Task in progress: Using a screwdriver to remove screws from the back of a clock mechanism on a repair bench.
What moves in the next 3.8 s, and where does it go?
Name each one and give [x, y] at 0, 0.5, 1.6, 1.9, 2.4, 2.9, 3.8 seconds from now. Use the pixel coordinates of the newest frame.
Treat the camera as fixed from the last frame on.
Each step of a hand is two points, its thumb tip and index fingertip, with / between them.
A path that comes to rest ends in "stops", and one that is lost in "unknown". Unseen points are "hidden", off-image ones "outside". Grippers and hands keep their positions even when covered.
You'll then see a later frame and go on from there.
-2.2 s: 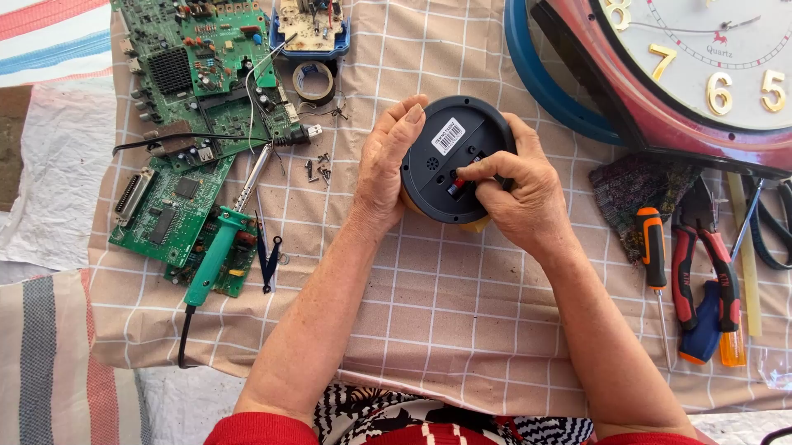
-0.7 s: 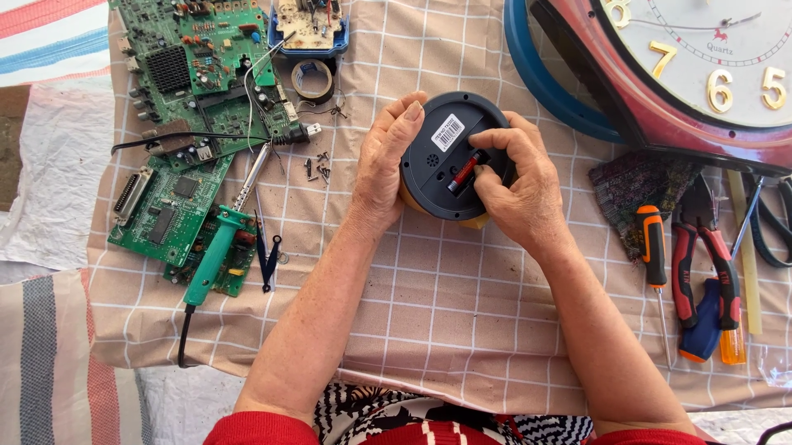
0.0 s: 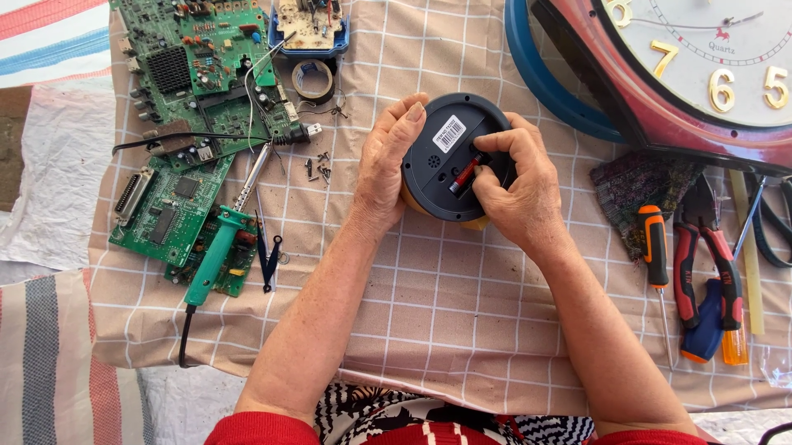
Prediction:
right hand: [483, 167]/[479, 141] [483, 167]/[483, 154] [458, 173]/[461, 157] stops

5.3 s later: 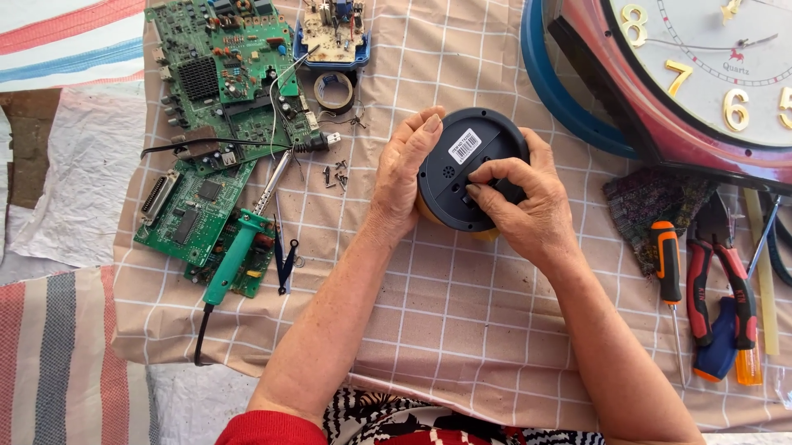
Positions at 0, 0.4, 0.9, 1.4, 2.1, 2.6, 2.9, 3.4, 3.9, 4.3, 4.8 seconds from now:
right hand: [472, 184]/[476, 171] [471, 183]/[486, 150] [471, 182]/[487, 151] [471, 182]/[490, 147] [472, 183]/[493, 136] [471, 182]/[492, 136] [472, 182]/[491, 136] [470, 181]/[490, 138] [470, 181]/[490, 137] [472, 181]/[482, 149] [490, 166]/[492, 145]

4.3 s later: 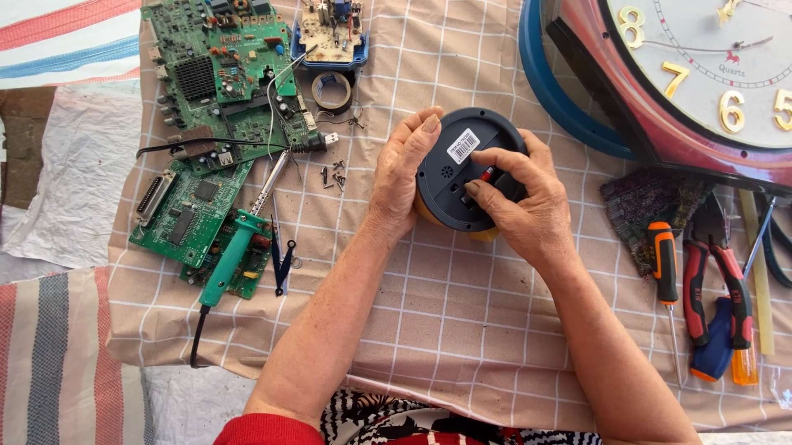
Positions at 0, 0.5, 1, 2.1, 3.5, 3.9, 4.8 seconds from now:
right hand: [471, 183]/[482, 151] [489, 168]/[492, 147] [486, 167]/[495, 155] [485, 166]/[495, 152] [485, 169]/[493, 153] [499, 167]/[497, 154] [506, 168]/[494, 156]

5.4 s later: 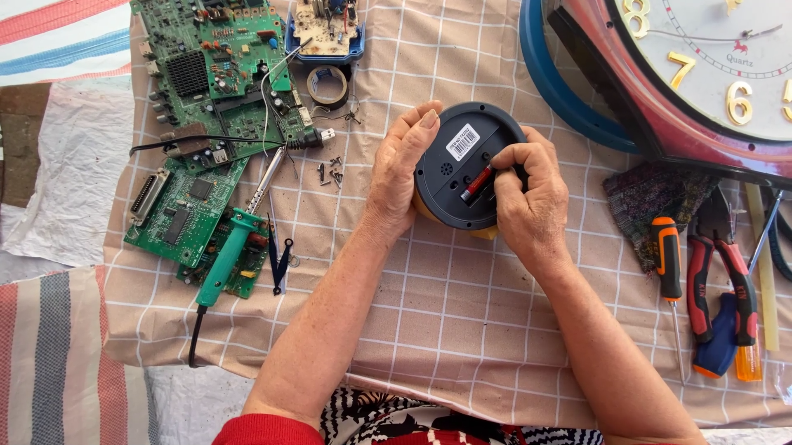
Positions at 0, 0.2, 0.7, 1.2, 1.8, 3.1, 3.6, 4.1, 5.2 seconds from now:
small round clock with black back: [470, 166] [470, 165] [472, 165] [473, 165] [473, 165] [483, 207] [500, 212] [485, 210] [478, 214]
left hand: [433, 115]/[440, 106] [434, 116]/[440, 106] [433, 116]/[441, 106] [434, 116]/[440, 107] [441, 124]/[443, 109] [471, 145]/[480, 135] [495, 167]/[500, 143] [480, 169]/[485, 145] [473, 176]/[476, 147]
right hand: [509, 171]/[494, 161] [504, 177]/[486, 171] [500, 181]/[474, 177] [500, 179]/[478, 173] [500, 171]/[505, 150] [553, 122]/[537, 136] [570, 125]/[549, 140] [638, 174]/[642, 168] [789, 315]/[786, 310]

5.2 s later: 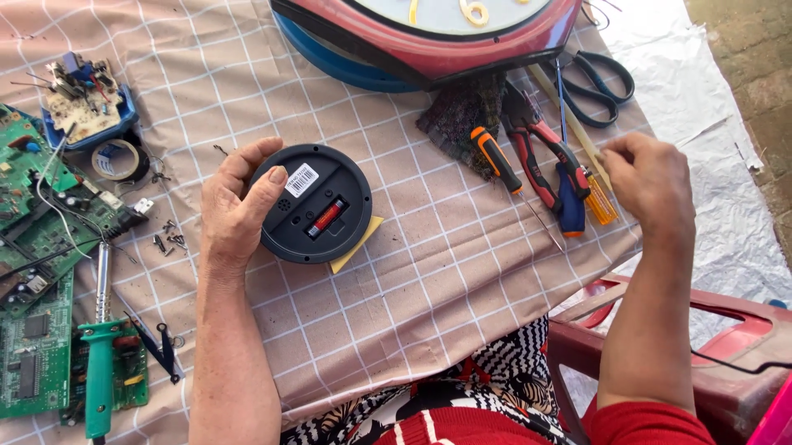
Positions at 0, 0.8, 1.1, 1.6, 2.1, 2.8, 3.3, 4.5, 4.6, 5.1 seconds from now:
orange and black screwdriver: [506, 176] [506, 176] [506, 176] [506, 176] [489, 159] [435, 92] [329, 102] [308, 105] [293, 106] [302, 106]
left hand: [279, 174]/[278, 146] [284, 175]/[279, 146] [287, 175]/[280, 145] [286, 175]/[281, 146] [279, 172]/[277, 141] [280, 179]/[282, 146] [272, 177]/[272, 153] [246, 157]/[246, 145] stops
right hand: [602, 154]/[601, 151] [563, 137]/[565, 136] [553, 134]/[563, 141] [554, 133]/[559, 138] [499, 173]/[505, 146] [479, 79]/[476, 16] [362, 114]/[380, 74] [328, 123]/[357, 94] [319, 127]/[347, 95] [319, 130]/[344, 97]

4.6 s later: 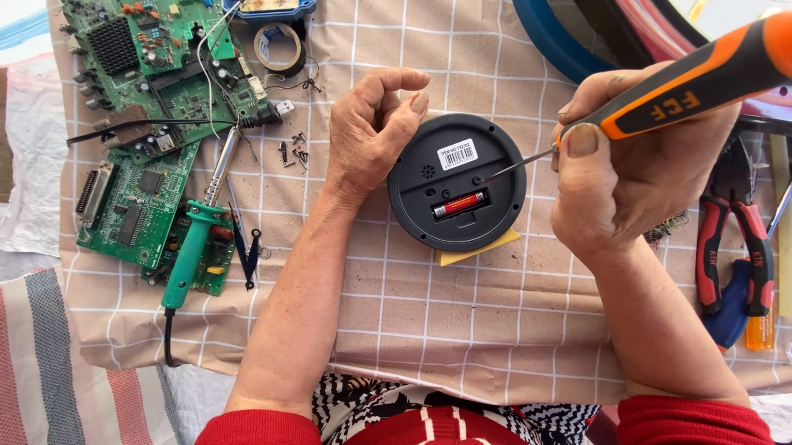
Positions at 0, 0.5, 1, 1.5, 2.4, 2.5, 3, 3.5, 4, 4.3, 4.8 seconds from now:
orange and black screwdriver: [656, 103] [646, 101] [636, 104] [621, 97] [591, 99] [600, 100] [605, 109] [613, 91] [601, 142] [623, 132] [625, 121]
right hand: [581, 119]/[644, 93] [564, 118]/[631, 92] [558, 129]/[622, 96] [552, 126]/[598, 91] [519, 138]/[736, 33] [527, 130]/[742, 36] [539, 137]/[730, 45] [584, 122]/[771, 25] [607, 163]/[743, 87] [608, 139]/[778, 63] [678, 135]/[737, 51]

